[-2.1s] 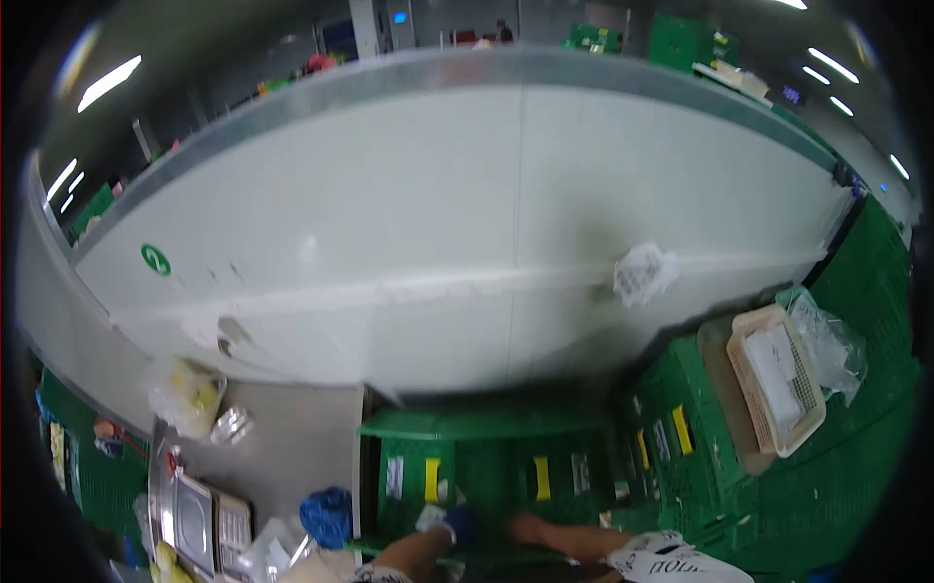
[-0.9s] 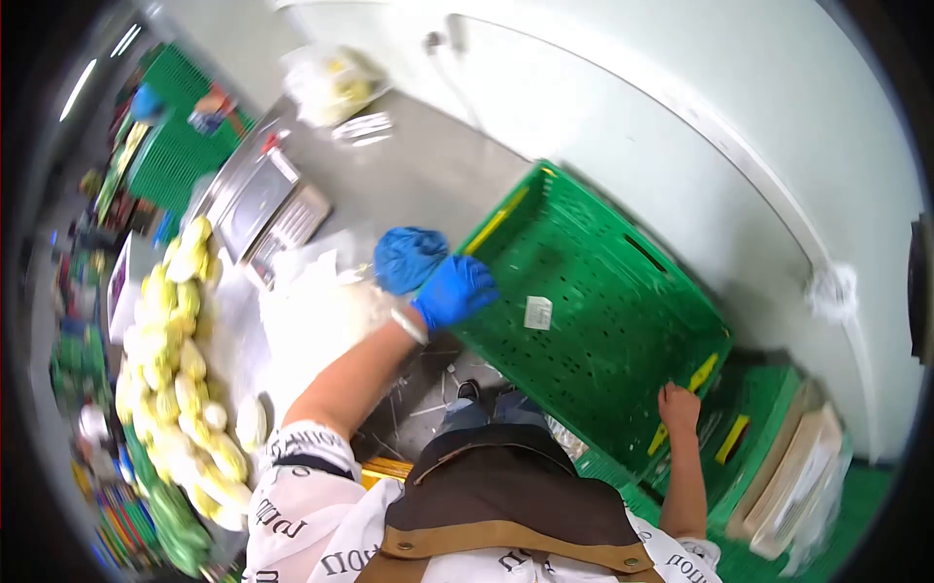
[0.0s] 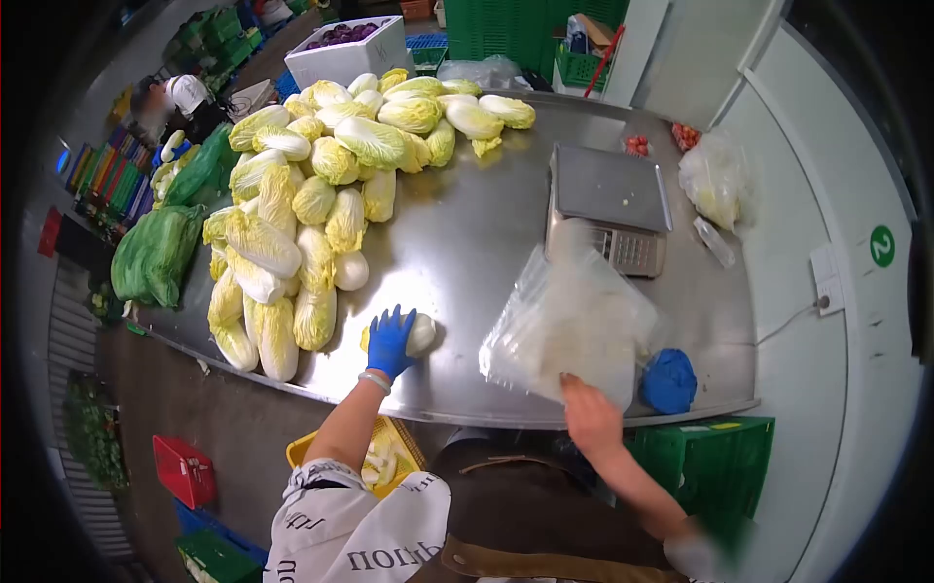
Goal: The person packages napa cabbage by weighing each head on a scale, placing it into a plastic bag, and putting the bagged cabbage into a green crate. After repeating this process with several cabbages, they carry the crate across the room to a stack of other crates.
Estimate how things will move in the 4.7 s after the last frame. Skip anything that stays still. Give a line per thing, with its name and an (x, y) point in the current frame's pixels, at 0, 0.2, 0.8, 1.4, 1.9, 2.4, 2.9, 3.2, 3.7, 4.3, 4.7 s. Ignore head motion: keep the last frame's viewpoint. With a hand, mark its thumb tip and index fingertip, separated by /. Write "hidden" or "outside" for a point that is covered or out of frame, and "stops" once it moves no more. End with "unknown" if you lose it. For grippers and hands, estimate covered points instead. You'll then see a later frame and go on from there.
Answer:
translucent plastic wrapping sheet: (581, 318) (542, 335) (543, 338) (543, 338) (543, 338) (545, 348) (547, 356) (566, 357) (617, 424) (613, 454) (610, 450)
small pale napa cabbage: (406, 335) (407, 317) (591, 158) (604, 161) (587, 294) (575, 351) (578, 350) (595, 341) (638, 413) (633, 442) (629, 435)
small yellow napa cabbage: (282, 143) (282, 143) (284, 131) (284, 112) (525, 286) (535, 345) (540, 354) (567, 365) (618, 430) (609, 454) (608, 450)
left hand: (415, 357)/(410, 310) (424, 324)/(410, 292) (320, 157)/(313, 137) (279, 112)/(267, 102) (528, 255)/(527, 250) (485, 315)/(485, 312) (534, 334)/(530, 341) (561, 343)/(553, 352) (621, 411)/(614, 414) (578, 374)/(577, 373) (584, 381)/(584, 379)
right hand: (568, 411)/(570, 385) (507, 411)/(519, 366) (602, 198)/(615, 166) (600, 196)/(622, 162) (584, 304)/(608, 288) (593, 358)/(617, 350) (586, 335)/(598, 338) (587, 355)/(609, 331) (628, 437)/(639, 400) (628, 468)/(642, 432) (629, 464)/(640, 424)

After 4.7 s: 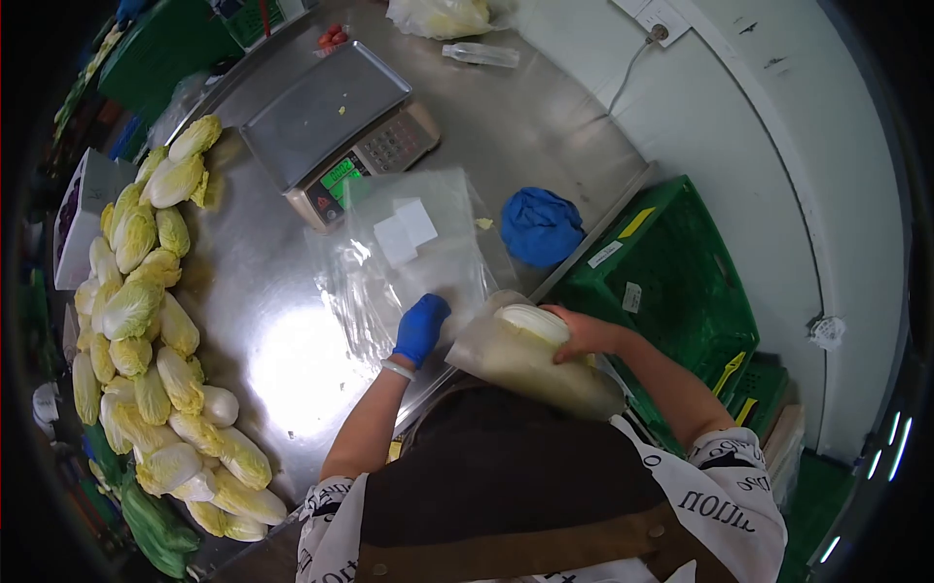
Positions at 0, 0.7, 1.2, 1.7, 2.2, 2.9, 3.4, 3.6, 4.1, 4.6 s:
translucent plastic wrapping sheet: (528, 361) (539, 365) (548, 368) (520, 350) (397, 321) (398, 360) (402, 373) (420, 373) (386, 370) (406, 311)
small pale napa cabbage: (536, 331) (557, 333) (551, 331) (500, 313) (433, 289) (415, 335) (404, 347) (415, 344) (409, 339) (402, 322)
small yellow napa cabbage: (525, 364) (539, 366) (545, 373) (469, 359) (375, 336) (378, 381) (390, 396) (401, 390) (372, 360) (382, 358)
clear plastic bag with label: (401, 270) (407, 272) (428, 278) (458, 271) (359, 209) (354, 288) (375, 314) (404, 312) (389, 318) (383, 345)
left hand: (448, 314)/(446, 311) (468, 323)/(468, 321) (508, 322)/(507, 319) (552, 345)/(564, 315) (343, 286)/(378, 278) (335, 384)/(370, 360) (369, 417)/(389, 407) (382, 409)/(387, 407) (337, 419)/(352, 412) (363, 425)/(388, 421)
right hand: (556, 367)/(537, 310) (569, 371)/(563, 314) (565, 368)/(559, 316) (540, 332)/(527, 295) (475, 270)/(464, 244) (458, 342)/(452, 333) (462, 386)/(453, 379) (454, 375)/(449, 369) (457, 337)/(453, 337) (447, 436)/(430, 425)

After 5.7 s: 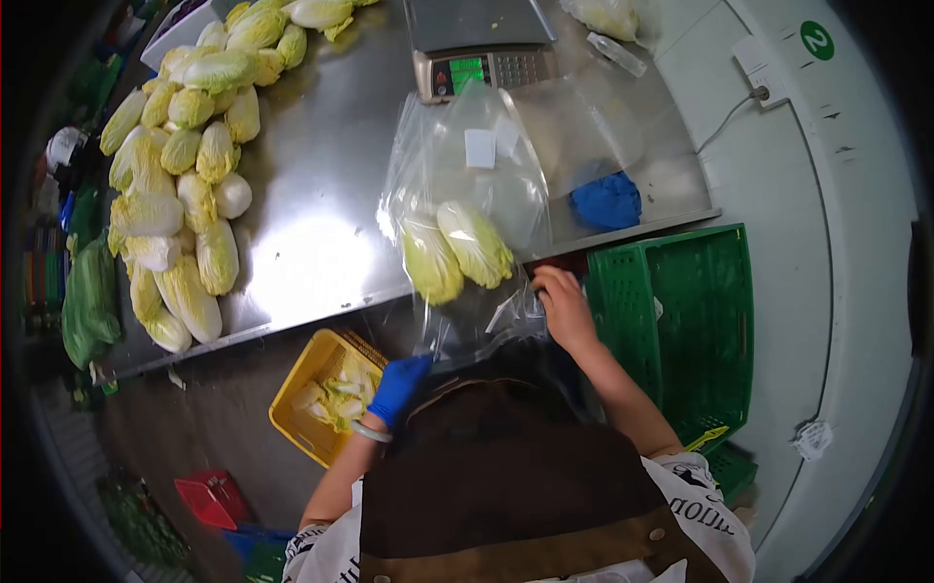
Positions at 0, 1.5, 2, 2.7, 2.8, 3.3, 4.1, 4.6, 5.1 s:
translucent plastic wrapping sheet: (572, 128) (572, 128) (572, 128) (572, 128) (572, 128) (572, 128) (469, 142) (469, 166) (469, 166)
small pale napa cabbage: (476, 243) (469, 260) (457, 235) (627, 164) (668, 170) (663, 150) stops
small yellow napa cabbage: (430, 259) (425, 268) (418, 256) (677, 203) (714, 196) (696, 161) (691, 169) stops
long pale napa cabbage: (147, 214) (147, 214) (147, 214) (147, 214) (147, 214) (147, 214) (147, 214) (290, 44) outside
clear plastic bag with label: (464, 277) (450, 269) (434, 251) (648, 195) (692, 194) (679, 158) stops
left hand: (424, 362)/(433, 356) (392, 281)/(407, 292) (397, 274)/(403, 276) (615, 180)/(610, 171) (649, 187)/(641, 176) (512, 204)/(507, 218) (159, 199)/(148, 224) (202, 130)/(211, 124) (168, 192)/(138, 194)
right hand: (534, 301)/(531, 290) (504, 247)/(501, 278) (461, 291)/(445, 262) (665, 229)/(653, 213) (694, 222)/(680, 210) (678, 166)/(692, 161) (369, 172)/(355, 142) (335, 43)/(293, 19) (473, 20)/outside

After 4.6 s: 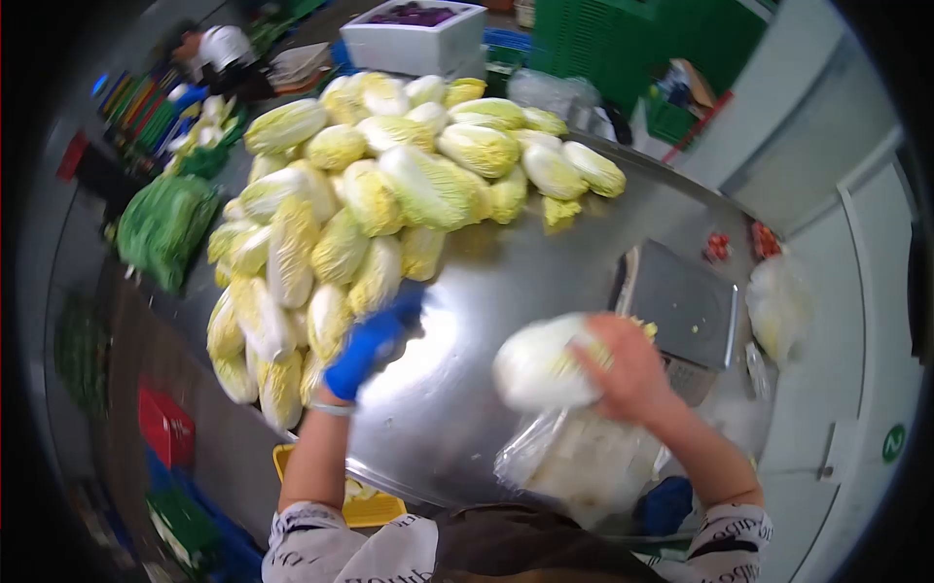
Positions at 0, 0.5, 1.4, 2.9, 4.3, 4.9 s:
translucent plastic wrapping sheet: (591, 463) (591, 463) (591, 463) (615, 553) (575, 509) (535, 518)
long pale napa cabbage: (558, 363) (697, 311) (691, 363) (613, 559) (584, 507) (546, 520)
large yellow napa cabbage: (290, 251) (293, 242) (659, 279) (651, 276) stops
clear plastic bag with label: hidden hidden hidden (577, 472) (654, 496) (582, 531)
left hand: (394, 333)/(404, 317) (304, 279)/(268, 248) (663, 304)/(650, 279) (558, 501)/(561, 499) (621, 551)/(633, 546) (535, 535)/(543, 538)
right hand: (593, 378)/(581, 339) (686, 328)/(719, 298) (706, 373)/(706, 361) (639, 565)/(630, 543) (623, 516)/(607, 511) (576, 563)/(593, 536)

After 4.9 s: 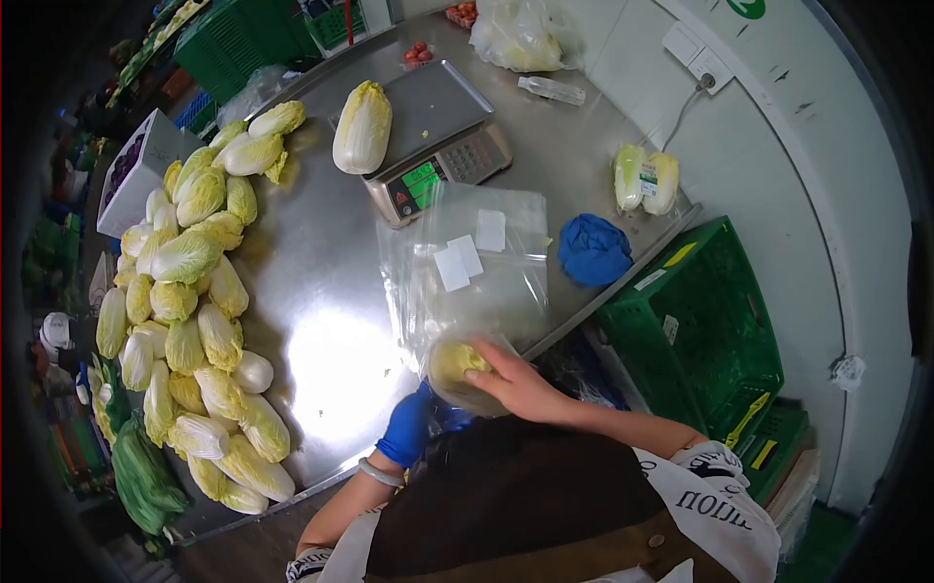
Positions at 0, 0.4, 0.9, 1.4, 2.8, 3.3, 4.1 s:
translucent plastic wrapping sheet: (470, 372) (472, 330) (472, 173) stops
long pale napa cabbage: (464, 364) (447, 344) (434, 335) (454, 368) (454, 368) (454, 368) (467, 386)
clear plastic bag with label: (460, 343) (441, 336) (432, 353) (474, 390) (458, 409) (462, 402) (468, 396)
left hand: (430, 384)/(454, 381) (400, 384)/(429, 389) (388, 382)/(418, 380) (479, 460)/(477, 449) (459, 468)/(464, 458) (456, 472)/(448, 453) (443, 424)/(451, 419)
right hand: (469, 375)/(470, 337) (482, 403)/(489, 396) (459, 355)/(449, 331) (539, 393)/(530, 388) (469, 475)/(471, 469) (625, 431)/(614, 428) (501, 388)/(509, 399)

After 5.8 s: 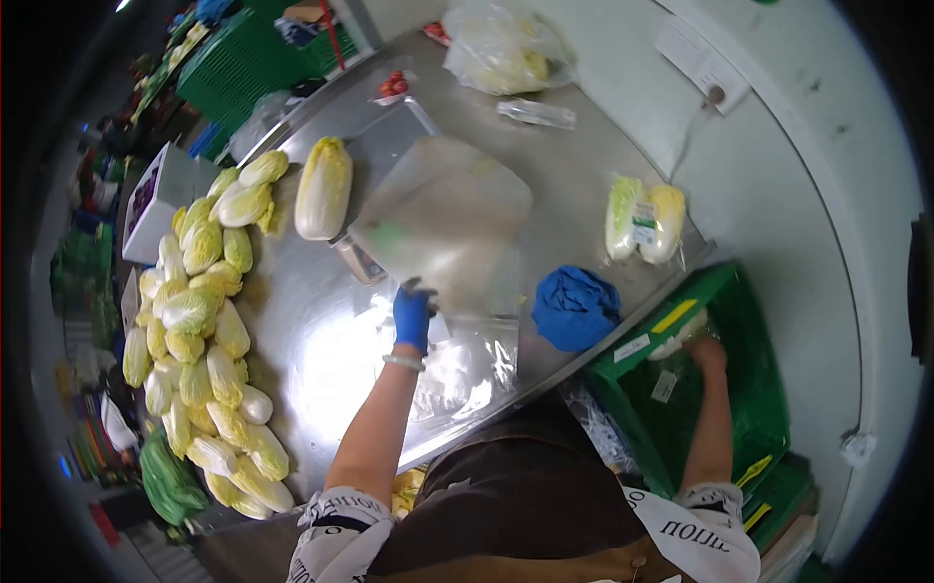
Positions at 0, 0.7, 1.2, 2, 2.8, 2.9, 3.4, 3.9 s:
translucent plastic wrapping sheet: (445, 226) (376, 356) (379, 376) (379, 376) (379, 376) (379, 376) (379, 376) (397, 365)
large yellow napa cabbage: (324, 188) (329, 189) (274, 358) (294, 514) (295, 509) (294, 516) (327, 466) (407, 352)
outer cabbage leaf: hidden hidden (193, 396) (265, 551) outside outside hidden hidden
left hand: (426, 292)/(421, 277) (322, 357)/(309, 341) (268, 382)/(270, 373) (319, 533)/(318, 513) (333, 555)/(328, 553) (312, 549)/(295, 532) (301, 452)/(327, 443) (367, 385)/(365, 370)
right hand: (686, 342)/(696, 340) (307, 187)/(333, 171) (281, 395)/(273, 331) (295, 527)/(274, 500) (295, 517)/(300, 503) (302, 522)/(304, 503) (347, 472)/(291, 450) (428, 342)/(436, 309)

